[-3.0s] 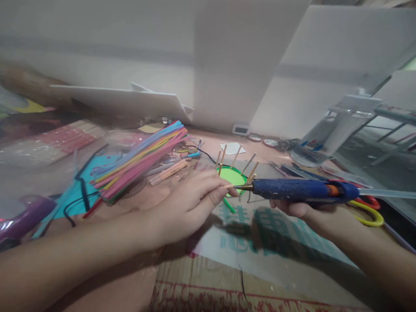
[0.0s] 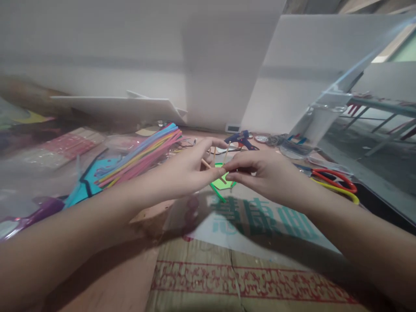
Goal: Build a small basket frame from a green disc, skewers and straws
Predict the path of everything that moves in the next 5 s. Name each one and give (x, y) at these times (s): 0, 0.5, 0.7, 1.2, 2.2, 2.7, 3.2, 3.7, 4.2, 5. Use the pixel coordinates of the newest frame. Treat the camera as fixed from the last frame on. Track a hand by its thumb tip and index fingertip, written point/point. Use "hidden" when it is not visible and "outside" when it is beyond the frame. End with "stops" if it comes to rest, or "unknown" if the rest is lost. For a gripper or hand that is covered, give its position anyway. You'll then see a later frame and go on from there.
short wooden skewer: (208, 165) (235, 174) (247, 170) (239, 180) stops
left hand: (228, 169)/(229, 150) (202, 157)/(197, 161) (204, 173)/(212, 174) (213, 189)/(215, 190) stops
right hand: (225, 173)/(219, 177) (234, 175)/(236, 178) (243, 177)/(246, 178) (242, 182)/(241, 184) (239, 180)/(240, 182) (239, 181)/(238, 183) (238, 181)/(237, 183) (234, 184)/(232, 174) (235, 180)/(234, 185) (235, 181)/(236, 181)

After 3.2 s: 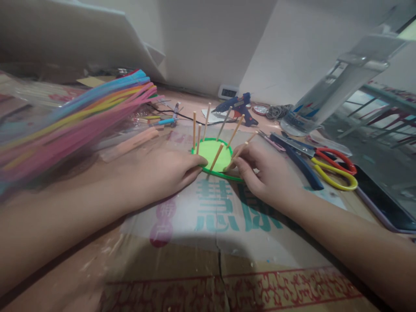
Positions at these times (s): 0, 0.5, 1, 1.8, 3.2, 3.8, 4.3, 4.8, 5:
right hand: (236, 161)/(233, 165) (229, 166)/(228, 151) (231, 160)/(228, 166) (230, 161)/(232, 162) (250, 127)/(250, 133) (240, 136)/(235, 140) (413, 19)/outside outside/(404, 65) (281, 115)/(265, 115)

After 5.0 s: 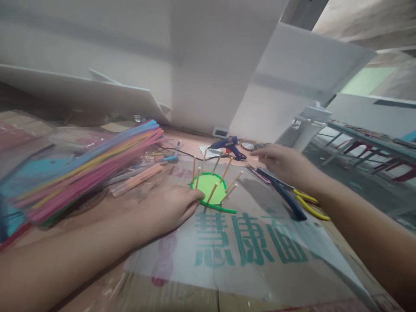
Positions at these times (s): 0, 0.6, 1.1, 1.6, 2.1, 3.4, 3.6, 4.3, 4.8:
left hand: (196, 203)/(202, 201) (195, 204)/(202, 201) (198, 203)/(202, 200) (197, 203)/(200, 200) (198, 203)/(202, 201) (189, 203)/(194, 202) (188, 199)/(190, 202) (197, 204)/(201, 197) (199, 205)/(201, 198)
right hand: (260, 158)/(249, 156) (238, 157)/(240, 162) (237, 195)/(232, 188) (225, 196)/(223, 201) (245, 195)/(240, 189) (284, 158)/(284, 158) (248, 181)/(250, 187) (232, 202)/(225, 201) (235, 201)/(233, 208)

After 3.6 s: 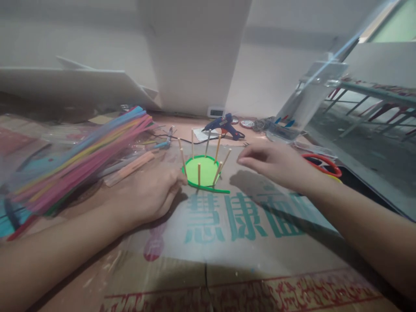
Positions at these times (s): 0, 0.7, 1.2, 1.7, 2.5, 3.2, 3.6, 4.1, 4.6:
green disc basket frame with upright skewers: (202, 171) (201, 171) (201, 171) (200, 172) (201, 171) (200, 172) (199, 172) (192, 174) (192, 174)
left hand: (176, 183)/(181, 185) (189, 187)/(194, 180) (190, 188)/(195, 182) (190, 188)/(195, 182) (190, 188)/(195, 183) (191, 187)/(195, 183) (191, 187)/(195, 184) (188, 193)/(189, 199) (201, 212)/(207, 222)
right hand: (239, 159)/(242, 165) (226, 183)/(219, 183) (228, 181)/(227, 188) (225, 185)/(220, 184) (236, 189)/(235, 183) (287, 157)/(292, 178) unknown

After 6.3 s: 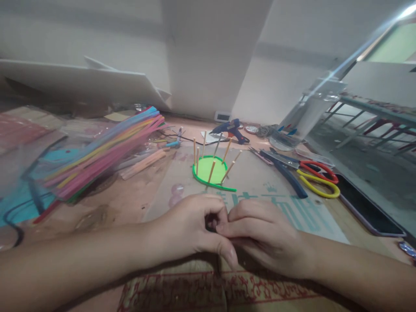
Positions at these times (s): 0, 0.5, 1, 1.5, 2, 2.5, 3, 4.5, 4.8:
left hand: (239, 269)/(220, 238) (198, 179)/(203, 175) (200, 184)/(204, 181) (200, 185)/(204, 181) (200, 184)/(204, 182) (200, 185)/(204, 181) (200, 185)/(204, 182) (202, 188)/(204, 182) (213, 184)/(212, 179)
right hand: (227, 245)/(218, 236) (259, 210)/(261, 215) (239, 170)/(226, 163) (243, 170)/(232, 160) (240, 172)/(230, 158) (224, 179)/(222, 179) (223, 179)/(222, 182) (235, 163)/(228, 149) (234, 164)/(226, 151)

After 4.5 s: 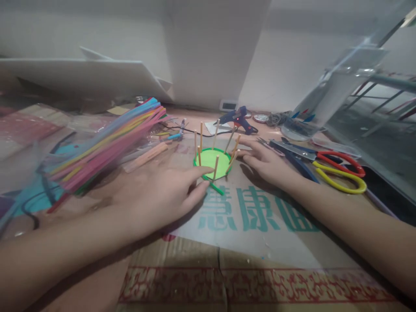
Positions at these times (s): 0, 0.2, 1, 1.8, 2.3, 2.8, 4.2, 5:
blue hot glue gun: (236, 116) (236, 116) (236, 116) (236, 117) (266, 104) (282, 183) (249, 195) (251, 196)
left hand: (203, 182)/(207, 175) (216, 178)/(216, 173) (217, 175)/(217, 179) (189, 174)/(199, 174) (199, 177)/(201, 174) (205, 173)/(204, 172) stops
right hand: (241, 156)/(233, 141) (240, 157)/(231, 142) (238, 160)/(229, 145) (243, 130)/(245, 122) (253, 119)/(258, 125) (268, 187)/(265, 183) (242, 200)/(255, 195) (242, 201)/(257, 197)

